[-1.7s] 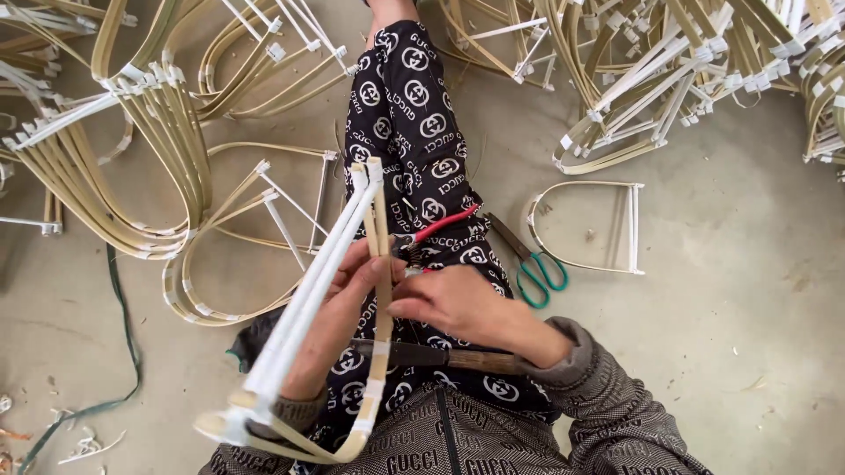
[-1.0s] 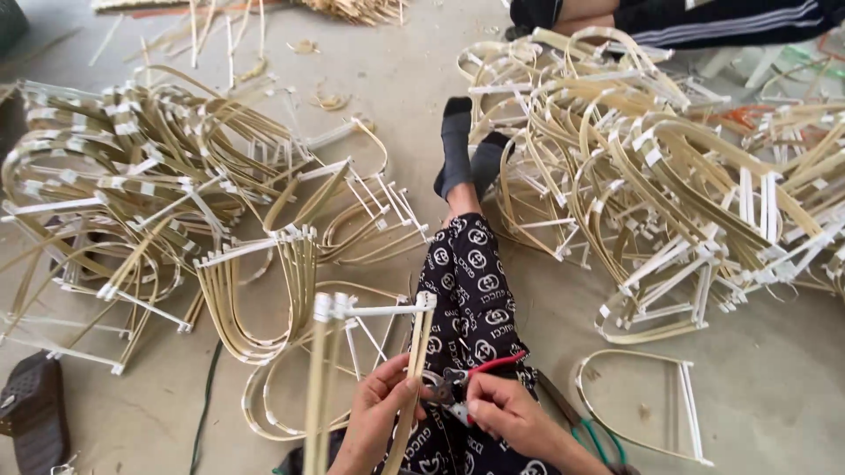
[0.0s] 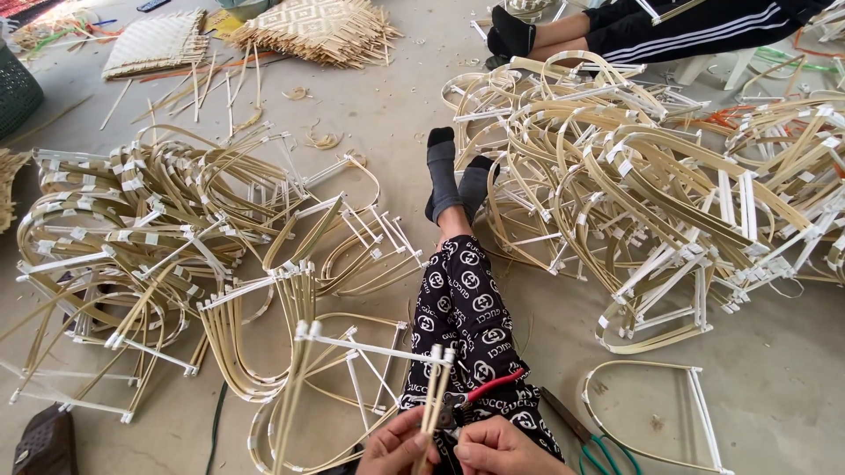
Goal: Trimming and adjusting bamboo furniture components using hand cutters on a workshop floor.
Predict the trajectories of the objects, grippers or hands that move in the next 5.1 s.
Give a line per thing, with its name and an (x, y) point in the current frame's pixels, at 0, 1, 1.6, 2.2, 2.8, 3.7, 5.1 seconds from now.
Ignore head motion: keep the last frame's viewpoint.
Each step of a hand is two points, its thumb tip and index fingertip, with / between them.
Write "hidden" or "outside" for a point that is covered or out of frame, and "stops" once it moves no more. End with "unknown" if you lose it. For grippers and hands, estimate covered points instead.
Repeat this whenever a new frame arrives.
U-shaped bamboo frame with white crossbar: (363, 402) (392, 418) (401, 425) (386, 452) (353, 462) (423, 398) (383, 370)
left hand: (425, 441)/(436, 414) (436, 452)/(441, 418) (434, 449)/(435, 417) (447, 458)/(462, 426) (424, 428)/(429, 402) (380, 453)/(357, 416) (329, 397)/(313, 372)
right hand: (460, 449)/(466, 467) (460, 446)/(460, 450) (453, 420)/(456, 431) (493, 365)/(510, 384) (459, 391)/(464, 366) (469, 391)/(462, 365) (442, 398)/(454, 404)

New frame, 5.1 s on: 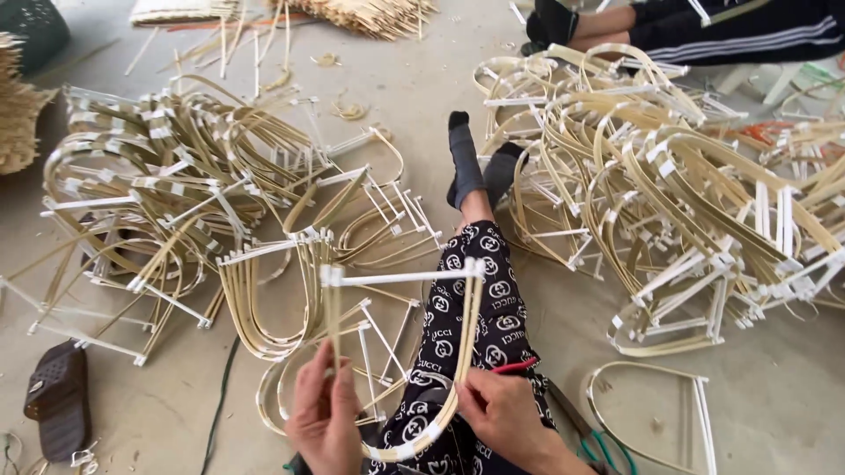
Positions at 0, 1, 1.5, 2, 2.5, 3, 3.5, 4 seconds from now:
U-shaped bamboo frame with white crossbar: (400, 354) (430, 367) (366, 362) (400, 373) (410, 389) (745, 164) hidden hidden
U-shaped bamboo frame with white crossbar: (317, 376) (317, 376) (317, 376) (317, 376) (317, 376) (317, 376) (307, 350) (412, 349)
left hand: (345, 375)/(331, 348) (356, 360)/(354, 335) (317, 378)/(301, 350) (330, 385)/(318, 352) (347, 386)/(339, 358) (360, 449)/(354, 406) (290, 387)/(287, 369) (351, 415)/(349, 369)

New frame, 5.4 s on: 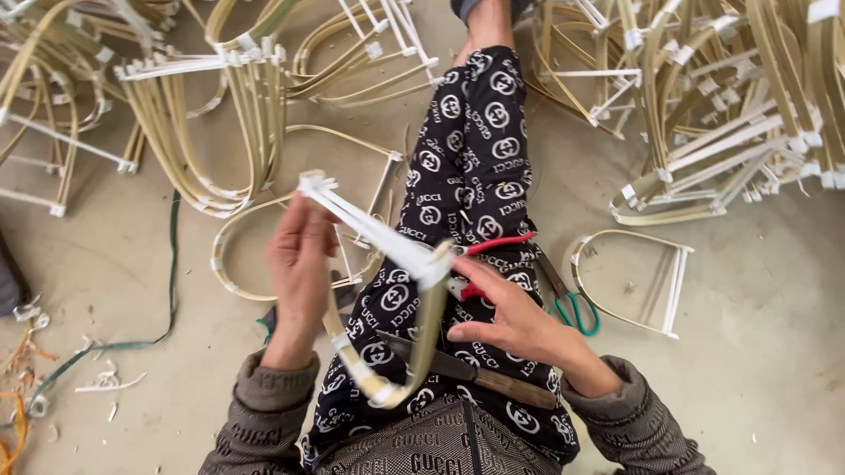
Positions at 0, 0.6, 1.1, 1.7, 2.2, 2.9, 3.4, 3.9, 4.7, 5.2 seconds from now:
red-handled pruning shears: (465, 268) (465, 268) (465, 268) (465, 268) (465, 268) (465, 268) (465, 268) (457, 268) (536, 253) (478, 277)
U-shaped bamboo frame with white crossbar: (383, 290) (408, 340) (350, 317) (697, 187) (738, 227) (799, 286) stops
U-shaped bamboo frame with white crossbar: (277, 248) (277, 248) (277, 248) (298, 245) (301, 207) (410, 258) (390, 246) (298, 322) (405, 315) (422, 321)
left hand: (318, 215)/(325, 193) (439, 269)/(459, 237) (364, 223)/(370, 200) (351, 284)/(350, 259) (266, 254)/(274, 237) (349, 307)/(372, 295) (282, 216)/(274, 177) (306, 223)/(314, 193) (400, 267)/(418, 247) (411, 276)/(428, 258)
right hand: (453, 333)/(445, 259) (423, 320)/(413, 309) (462, 320)/(447, 288) (762, 235)/(736, 212) (480, 275)/(466, 248) (463, 250)/(455, 230) (470, 296)/(464, 268) (465, 307)/(461, 240) (524, 244)/(538, 206) (494, 289)/(490, 238)

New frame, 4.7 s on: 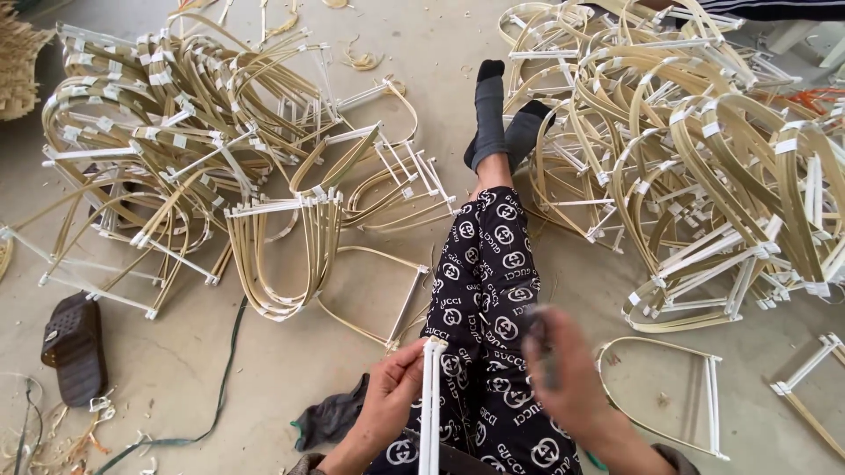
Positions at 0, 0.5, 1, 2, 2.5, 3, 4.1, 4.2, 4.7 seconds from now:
red-handled pruning shears: (544, 350) (497, 374) (507, 366) (511, 348) (517, 350) (480, 374) (552, 355) (524, 372) (508, 410)
U-shaped bamboo frame with white crossbar: (432, 402) (446, 409) (423, 442) (422, 370) (476, 365) (430, 399) (455, 453) (453, 456) outside
left hand: (428, 362)/(443, 345) (437, 370)/(452, 355) (418, 367)/(430, 344) (382, 316)/(387, 294) (426, 412)/(439, 361) (457, 341)/(469, 316) (451, 386)/(467, 367) (452, 388)/(469, 369) (456, 416)/(476, 401)
right hand: (531, 340)/(539, 308) (511, 384)/(503, 336) (501, 386)/(503, 336) (498, 372)/(492, 336) (492, 355)/(485, 334) (450, 376)/(451, 367) (539, 383)/(533, 324) (533, 396)/(525, 335) (510, 432)/(496, 366)

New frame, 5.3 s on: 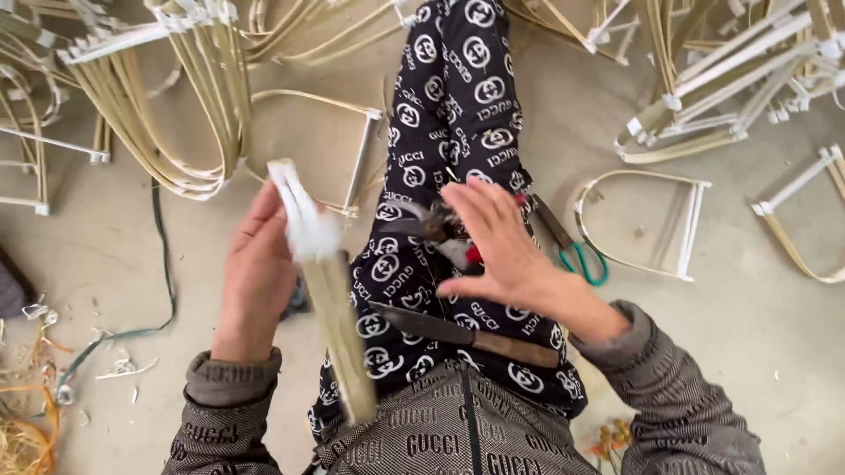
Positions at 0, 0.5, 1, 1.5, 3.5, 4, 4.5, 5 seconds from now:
U-shaped bamboo frame with white crossbar: (323, 284) (596, 30) hidden hidden hidden hidden hidden hidden
U-shaped bamboo frame with white crossbar: (314, 149) (314, 149) (288, 80) (364, 166) hidden hidden (417, 283) (353, 332)
left hand: (288, 207)/(297, 173) (303, 200)/(297, 168) (287, 160)/(293, 148) (299, 216)/(312, 195) unknown
right hand: (441, 274)/(449, 196) (621, 165)/(611, 147) (498, 215)/(480, 190) (452, 178)/(447, 128) unknown

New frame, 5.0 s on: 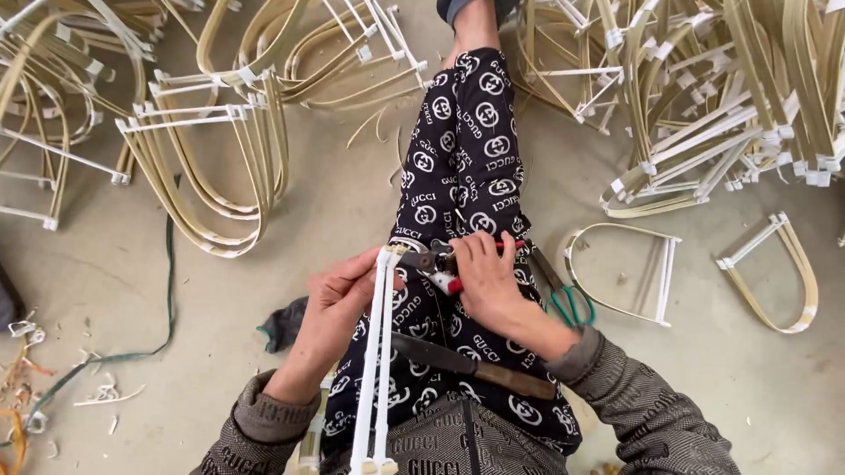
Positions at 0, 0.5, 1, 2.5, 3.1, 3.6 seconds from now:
red-handled pruning shears: (446, 267) (464, 288) (466, 292) (485, 257) (473, 256) (452, 272)
U-shaped bamboo frame with white crossbar: (363, 363) (395, 374) (402, 379) (375, 363) (300, 300) (360, 256)
left hand: (378, 275)/(394, 252) (405, 284)/(421, 262) (419, 296)/(437, 277) (407, 268)/(421, 245) (324, 213)/(331, 192) (291, 190)/(277, 164)
right hand: (470, 293)/(459, 241) (483, 314)/(467, 255) (465, 308)/(468, 257) (463, 283)/(467, 246) (464, 293)/(478, 221) (441, 365)/(434, 312)

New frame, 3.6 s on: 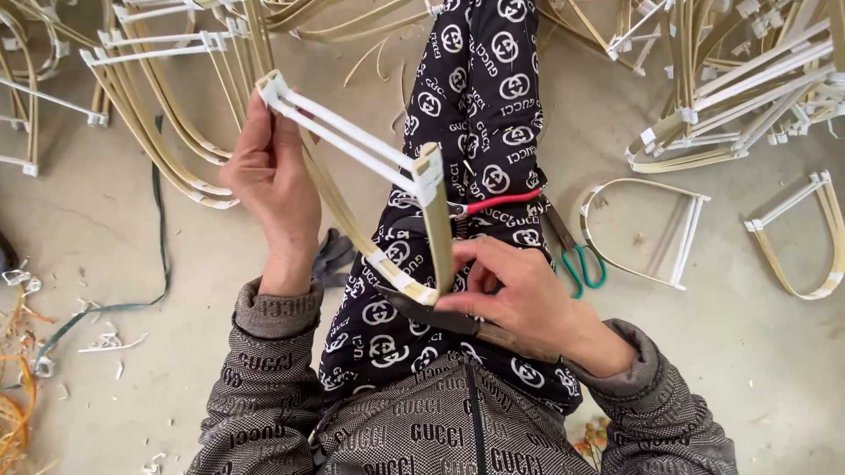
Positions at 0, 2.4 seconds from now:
red-handled pruning shears: (465, 214) (497, 211)
right hand: (448, 312)/(443, 257) (449, 211)/(454, 187)

